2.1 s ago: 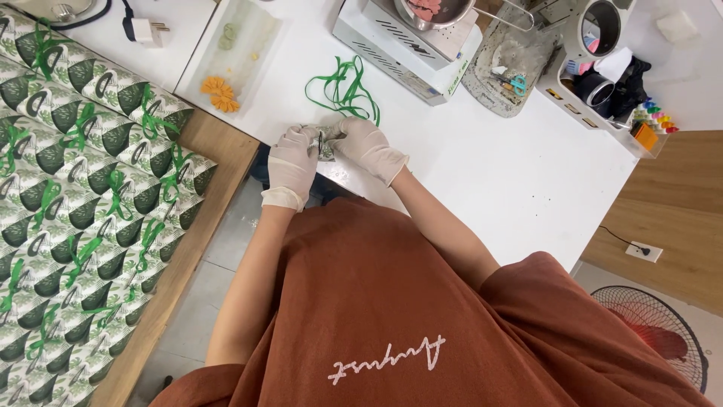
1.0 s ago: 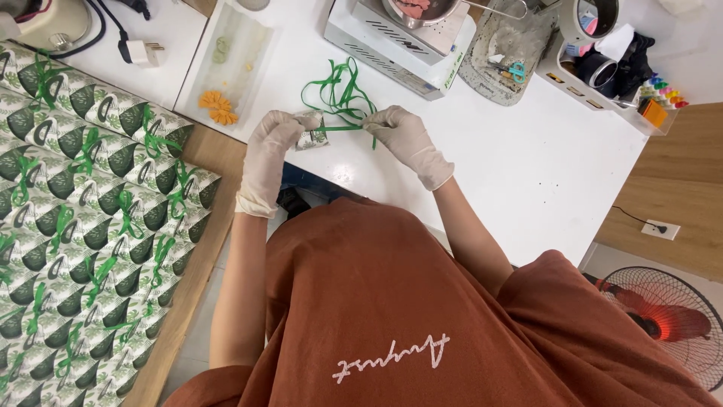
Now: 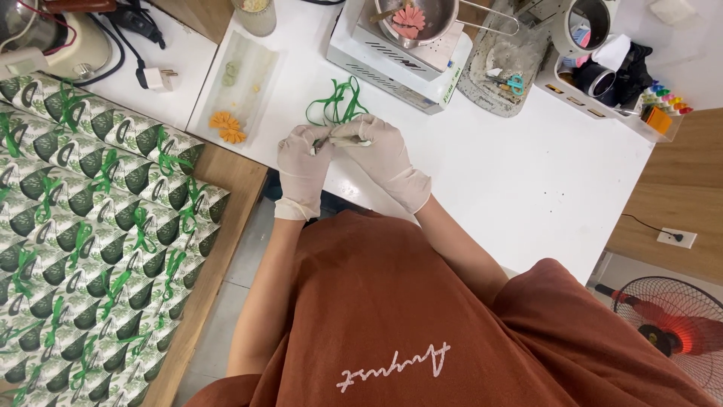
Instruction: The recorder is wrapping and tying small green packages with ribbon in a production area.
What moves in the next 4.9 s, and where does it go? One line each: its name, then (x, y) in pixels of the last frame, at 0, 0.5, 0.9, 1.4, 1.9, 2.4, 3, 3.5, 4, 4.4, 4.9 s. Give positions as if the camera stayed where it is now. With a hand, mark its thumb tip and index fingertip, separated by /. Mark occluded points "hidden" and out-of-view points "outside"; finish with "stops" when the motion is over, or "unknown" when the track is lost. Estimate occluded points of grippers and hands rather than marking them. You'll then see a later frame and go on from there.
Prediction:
green and white patterned pyramid package: (325, 145) (325, 145) (325, 145) (328, 144) (324, 134) (316, 141) (322, 150) (330, 158) stops
thin green ribbon: (325, 141) (325, 141) (327, 124) (325, 143) (323, 136) (323, 138) (329, 150) (332, 161) (331, 167) (330, 163) (333, 156)
left hand: (330, 142)/(329, 133) (332, 144)/(332, 136) (319, 125)/(321, 123) (323, 156)/(320, 150) (327, 156)/(327, 147) (346, 185)/(348, 183) (341, 187)/(337, 184) (323, 189)/(310, 189) (326, 175)/(313, 161) (323, 176)/(318, 172) (324, 148)/(328, 145)
right hand: (335, 146)/(334, 132) (328, 121)/(327, 122) (340, 119)/(339, 126) (331, 126)/(326, 128) (322, 115)/(316, 115) (299, 88)/(297, 91) (310, 116)/(307, 116) (367, 142)/(377, 124) (349, 165)/(350, 149) (345, 167)/(350, 163) (343, 155)/(338, 145)

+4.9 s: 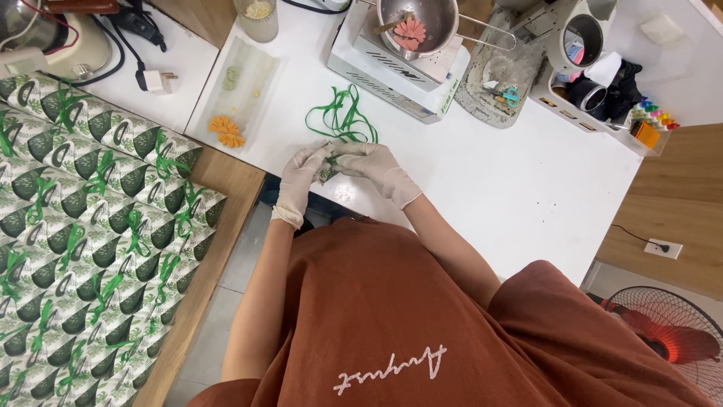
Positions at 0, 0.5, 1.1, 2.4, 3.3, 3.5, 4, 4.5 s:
green and white patterned pyramid package: (327, 167) (329, 162) (332, 160) (342, 183) (330, 158) (333, 165) (336, 152) (335, 162)
left hand: (322, 154)/(326, 151) (325, 150)/(319, 143) (319, 150)/(322, 145) (332, 172)/(333, 173) (330, 149)/(330, 152) (335, 155)/(332, 155) (333, 158)/(330, 153) (324, 158)/(322, 152)
right hand: (341, 161)/(335, 151) (343, 151)/(340, 149) (346, 155)/(346, 149) (341, 165)/(329, 159) (342, 149)/(341, 150) (339, 151)/(340, 153) (344, 157)/(345, 155) (332, 165)/(328, 131)

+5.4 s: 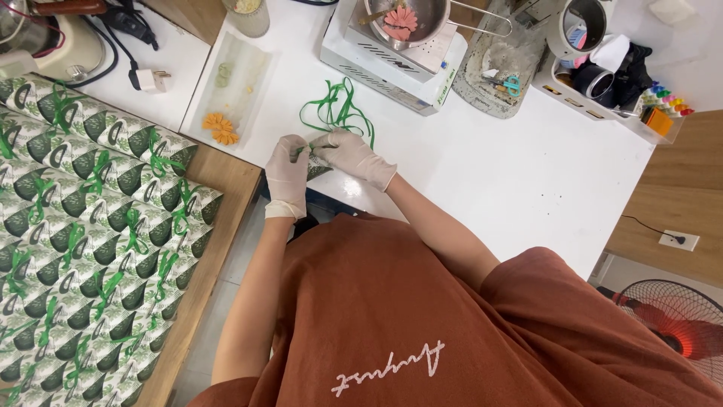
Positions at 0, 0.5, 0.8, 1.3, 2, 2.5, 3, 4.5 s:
thin green ribbon: (311, 149) (306, 150) (311, 152) (315, 148) (313, 154) (312, 156) (312, 162) (310, 164)
left hand: (307, 151)/(303, 142) (308, 154)/(305, 146) (308, 156)/(306, 147) (308, 153)/(305, 146) (302, 156)/(300, 148) (299, 158)/(299, 151) (296, 161)/(298, 154) (289, 162)/(286, 156)
right hand: (317, 151)/(313, 147) (315, 154)/(314, 152) (316, 155)/(317, 155) (321, 150)/(320, 147) (320, 152)/(323, 153) (322, 152)/(325, 153) (327, 155)/(329, 156) (349, 148)/(348, 146)

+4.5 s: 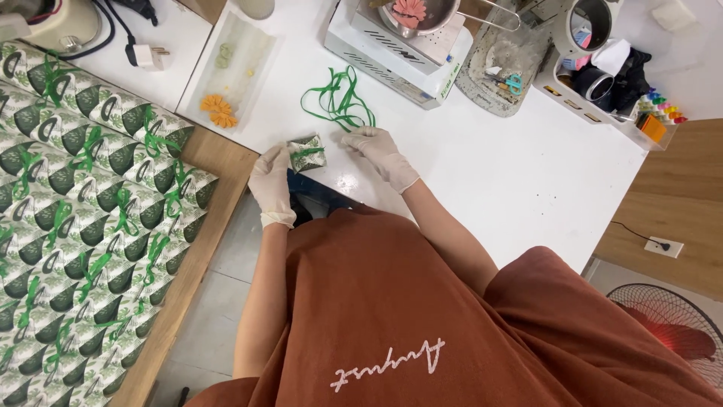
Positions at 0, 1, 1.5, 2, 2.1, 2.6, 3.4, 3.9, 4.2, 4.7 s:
green and white patterned pyramid package: (306, 154) (311, 150) (287, 145) (328, 146) (329, 147) (336, 148) (341, 143) stops
thin green ribbon: (306, 153) (310, 149) (294, 173) (329, 150) (329, 149) (334, 154) (339, 138) (340, 144) (341, 142) (342, 138)
left hand: (285, 149)/(283, 143) (315, 166)/(292, 131) (297, 166)/(260, 141) (334, 162)/(307, 127) (339, 164)/(305, 126) (333, 164)/(310, 151) (351, 146)/(334, 131) (339, 159)/(324, 149) (335, 151)/(329, 153) (348, 168)/(311, 118)
right hand: (346, 137)/(345, 136) (345, 136)/(339, 130) (337, 139)/(333, 131) (351, 146)/(349, 142) (350, 145)/(350, 139) (342, 145)/(348, 143) (353, 135)/(359, 136) (356, 136)/(361, 134) (356, 134)/(360, 133) (377, 110)/(377, 107)

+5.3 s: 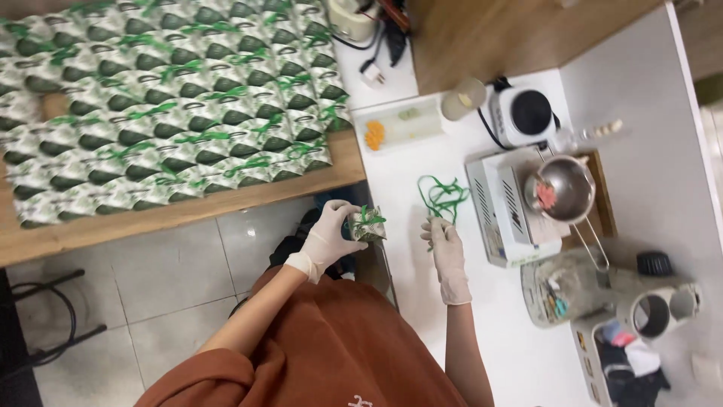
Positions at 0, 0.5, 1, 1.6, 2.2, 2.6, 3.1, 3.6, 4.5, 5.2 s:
green and white patterned pyramid package: (366, 224) (246, 197) outside (3, 95) outside outside outside outside hidden hidden
thin green ribbon: (367, 220) (242, 196) outside (6, 83) outside outside outside outside hidden hidden
green and white patterned pyramid package: hidden outside outside outside outside outside outside outside (368, 206) (395, 196)
thin green ribbon: hidden hidden hidden hidden hidden hidden hidden hidden (435, 218) (526, 300)
left hand: (364, 245)/(357, 210) (272, 213)/(244, 180) (61, 134)/(5, 88) (43, 86)/(7, 62) (59, 89)/outside (9, 59)/outside outside outside (361, 199)/(355, 196) (398, 200)/(388, 200)
right hand: (435, 222)/(428, 219) (377, 205)/(371, 203) (247, 193)/(249, 188) (242, 202)/(249, 196) (250, 212)/(255, 207) (244, 214)/(249, 210) (253, 219)/(259, 217) (282, 216)/(283, 211) (428, 233)/(428, 227) (564, 285)/(559, 288)

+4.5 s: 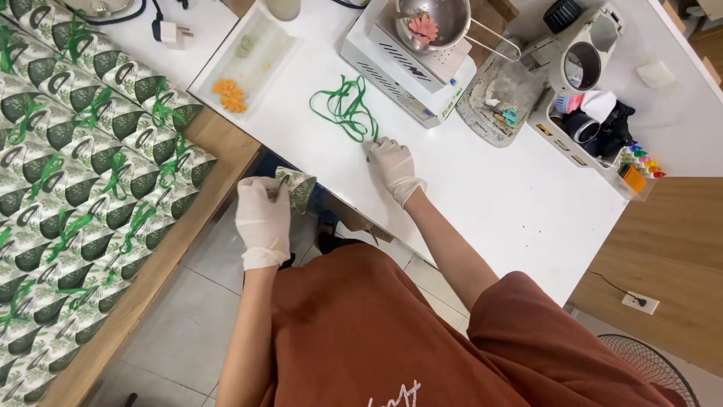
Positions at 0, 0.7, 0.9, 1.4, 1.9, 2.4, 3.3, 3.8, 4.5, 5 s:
green and white patterned pyramid package: (295, 189) (316, 151) (319, 149) (315, 147) (313, 145) (314, 148) (322, 142) (328, 142) stops
thin green ribbon: (371, 133) (486, 152) (437, 172) (329, 147) (316, 147) (326, 152) (345, 133) (327, 135) (332, 123) (329, 139)
left hand: (286, 185)/(278, 187) (323, 151)/(315, 159) (324, 154)/(320, 150) (307, 154)/(308, 140) (314, 156)/(310, 142) (298, 155)/(288, 153) (313, 116)/(317, 123) (339, 137)/(337, 128) (322, 121)/(328, 121) (328, 121)/(334, 124)
right hand: (376, 152)/(372, 146) (509, 111)/(507, 117) (387, 152)/(391, 131) (331, 144)/(332, 148) (320, 142)/(321, 149) (330, 149)/(330, 153) (367, 128)/(367, 121) (341, 118)/(339, 105) (342, 124)/(343, 127) (339, 136)/(339, 142)

